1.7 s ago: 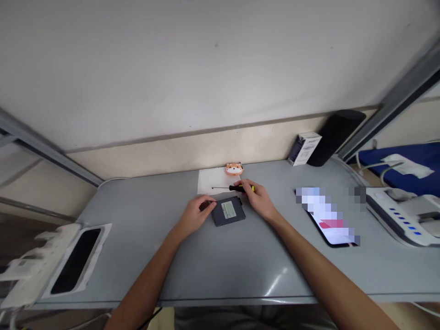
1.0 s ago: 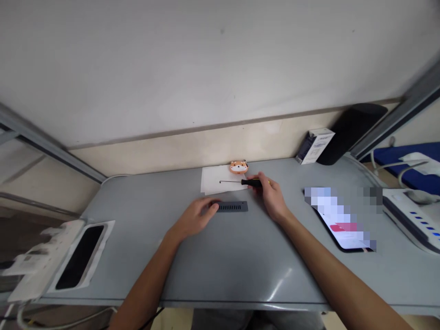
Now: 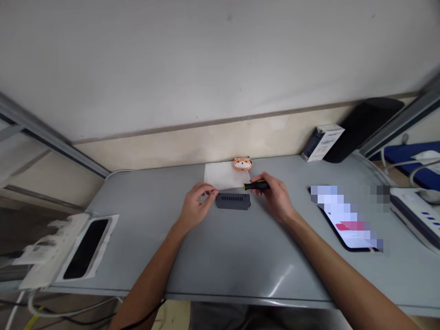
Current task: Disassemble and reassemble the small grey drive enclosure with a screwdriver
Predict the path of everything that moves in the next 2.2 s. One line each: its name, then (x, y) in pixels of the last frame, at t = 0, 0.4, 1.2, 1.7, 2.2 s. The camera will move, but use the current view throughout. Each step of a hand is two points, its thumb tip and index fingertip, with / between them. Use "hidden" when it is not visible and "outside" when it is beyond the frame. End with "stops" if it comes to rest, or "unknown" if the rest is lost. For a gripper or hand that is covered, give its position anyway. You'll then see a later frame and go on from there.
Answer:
black and yellow screwdriver: (250, 186) (250, 186) (254, 192) (255, 200) (249, 193)
right hand: (261, 170)/(249, 183) (262, 171)/(251, 183) (264, 174)/(258, 188) (265, 182)/(256, 198) (263, 178)/(251, 193)

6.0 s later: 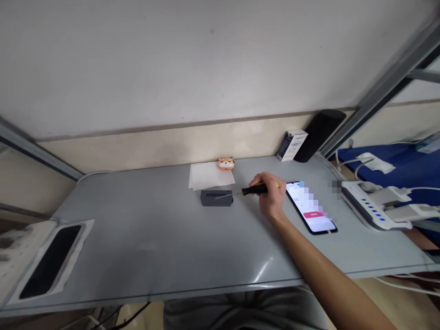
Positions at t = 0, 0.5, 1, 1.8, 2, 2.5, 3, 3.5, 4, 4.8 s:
black and yellow screwdriver: (249, 191) (261, 182) (258, 182) (260, 178) (256, 179) (255, 178) (258, 177) (269, 192) (254, 210) (253, 208)
grey vented enclosure cover: (217, 197) (217, 197) (221, 198) (227, 197) (227, 198) (224, 199) (219, 197) (222, 200) stops
right hand: (260, 175)/(249, 188) (275, 165)/(266, 176) (270, 167)/(261, 177) (272, 164)/(266, 173) (268, 166)/(262, 173) (268, 168)/(261, 173) (271, 165)/(262, 173) (281, 172)/(270, 189) (253, 194)/(254, 215) (261, 190)/(257, 210)

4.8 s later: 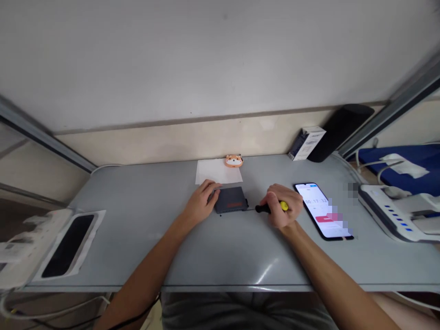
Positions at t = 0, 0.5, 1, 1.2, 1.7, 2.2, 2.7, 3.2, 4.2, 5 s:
black and yellow screwdriver: (261, 208) (263, 207) (264, 209) (265, 208) (268, 206) (265, 206) (253, 204) (255, 190) (266, 186) (256, 190)
grey vented enclosure cover: (230, 200) (231, 199) (233, 198) (232, 199) (233, 198) (233, 199) (230, 199) (231, 198) (232, 199) (220, 206)
left hand: (218, 190)/(223, 188) (220, 194)/(226, 191) (221, 195)/(227, 192) (220, 194)/(226, 192) (221, 196)/(228, 195) (219, 196)/(227, 197) (219, 195)/(223, 195) (222, 194)/(221, 197) (223, 209)/(228, 195) (213, 194)/(224, 192)
right hand: (271, 190)/(265, 210) (273, 190)/(267, 210) (272, 191)/(265, 211) (273, 191)/(267, 211) (275, 187)/(267, 209) (273, 187)/(263, 208) (262, 184)/(251, 202) (273, 171)/(259, 187) (285, 171)/(270, 182) (267, 175)/(258, 190)

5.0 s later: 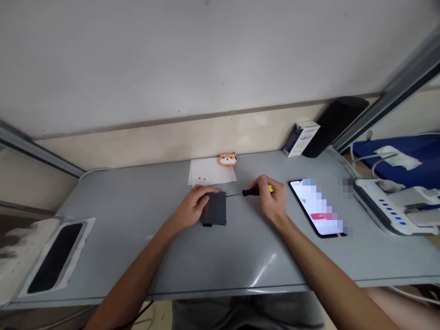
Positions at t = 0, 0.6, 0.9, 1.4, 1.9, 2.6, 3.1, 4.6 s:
black and yellow screwdriver: (250, 192) (250, 206) (255, 198) (254, 189) (252, 186) (263, 181) (266, 204) (263, 197)
grey vented enclosure cover: (214, 208) (214, 207) (215, 208) (216, 215) (213, 214) (213, 214) (230, 208) (252, 202)
left hand: (206, 196)/(218, 194) (194, 187)/(202, 186) (209, 197)/(216, 194) (217, 202)/(221, 196) (207, 185)/(208, 189) (206, 213)/(212, 192) (228, 224)/(224, 208) (216, 217)/(222, 198)
right hand: (260, 175)/(251, 192) (254, 186)/(250, 205) (266, 180)/(258, 194) (267, 173)/(256, 186) (267, 166)/(255, 181) (280, 163)/(270, 176) (274, 180)/(265, 201) (278, 176)/(264, 195)

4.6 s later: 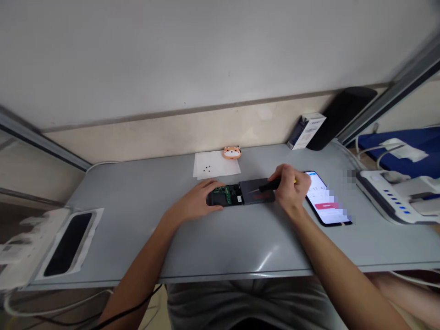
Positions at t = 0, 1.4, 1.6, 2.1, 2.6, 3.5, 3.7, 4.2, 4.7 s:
black and yellow screwdriver: (267, 186) (242, 195) (257, 181) (255, 189) (252, 191) (260, 180) (261, 177) (259, 178) (246, 175)
left hand: (221, 207)/(226, 189) (211, 185)/(217, 186) (215, 189)/(221, 189) (222, 194)/(228, 189) (222, 192)/(226, 187) (217, 173)/(218, 176) (221, 164)/(221, 167) (221, 186)/(224, 179) (221, 202)/(226, 181)
right hand: (283, 165)/(268, 185) (251, 176)/(241, 194) (274, 162)/(259, 181) (269, 172)/(255, 190) (261, 180)/(252, 194) (279, 158)/(266, 175) (279, 155)/(267, 171) (275, 156)/(265, 172) (255, 156)/(248, 170)

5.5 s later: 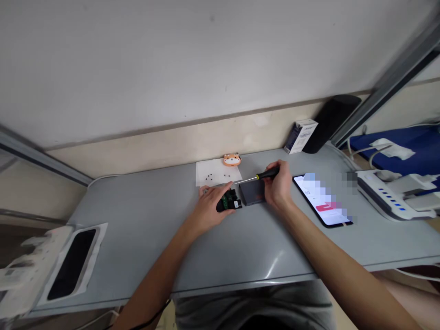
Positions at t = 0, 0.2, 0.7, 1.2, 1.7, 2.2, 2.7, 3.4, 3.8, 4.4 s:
black and yellow screwdriver: (262, 175) (263, 172) (260, 176) (258, 175) (260, 174) (259, 173) (257, 174) (258, 175) (258, 179) (260, 186)
grey enclosure base plate: (221, 205) (224, 192) (226, 197) (219, 198) stops
green circuit board: (230, 200) (234, 212) (240, 224) stops
left hand: (233, 210)/(233, 184) (240, 222)/(241, 197) (226, 203)/(229, 199) (207, 192)/(214, 194) (201, 189)/(206, 191) (198, 188)/(190, 201) (207, 195)/(199, 204) (206, 191)/(196, 207) (206, 191)/(199, 208) (206, 191)/(203, 205)
right hand: (277, 160)/(272, 168) (281, 157)/(274, 165) (280, 160)/(267, 170) (280, 159)/(268, 169) (281, 159)/(270, 169) (280, 156)/(268, 167) (274, 157)/(264, 169) (278, 158)/(265, 172) (279, 163)/(265, 177) (274, 160)/(265, 179)

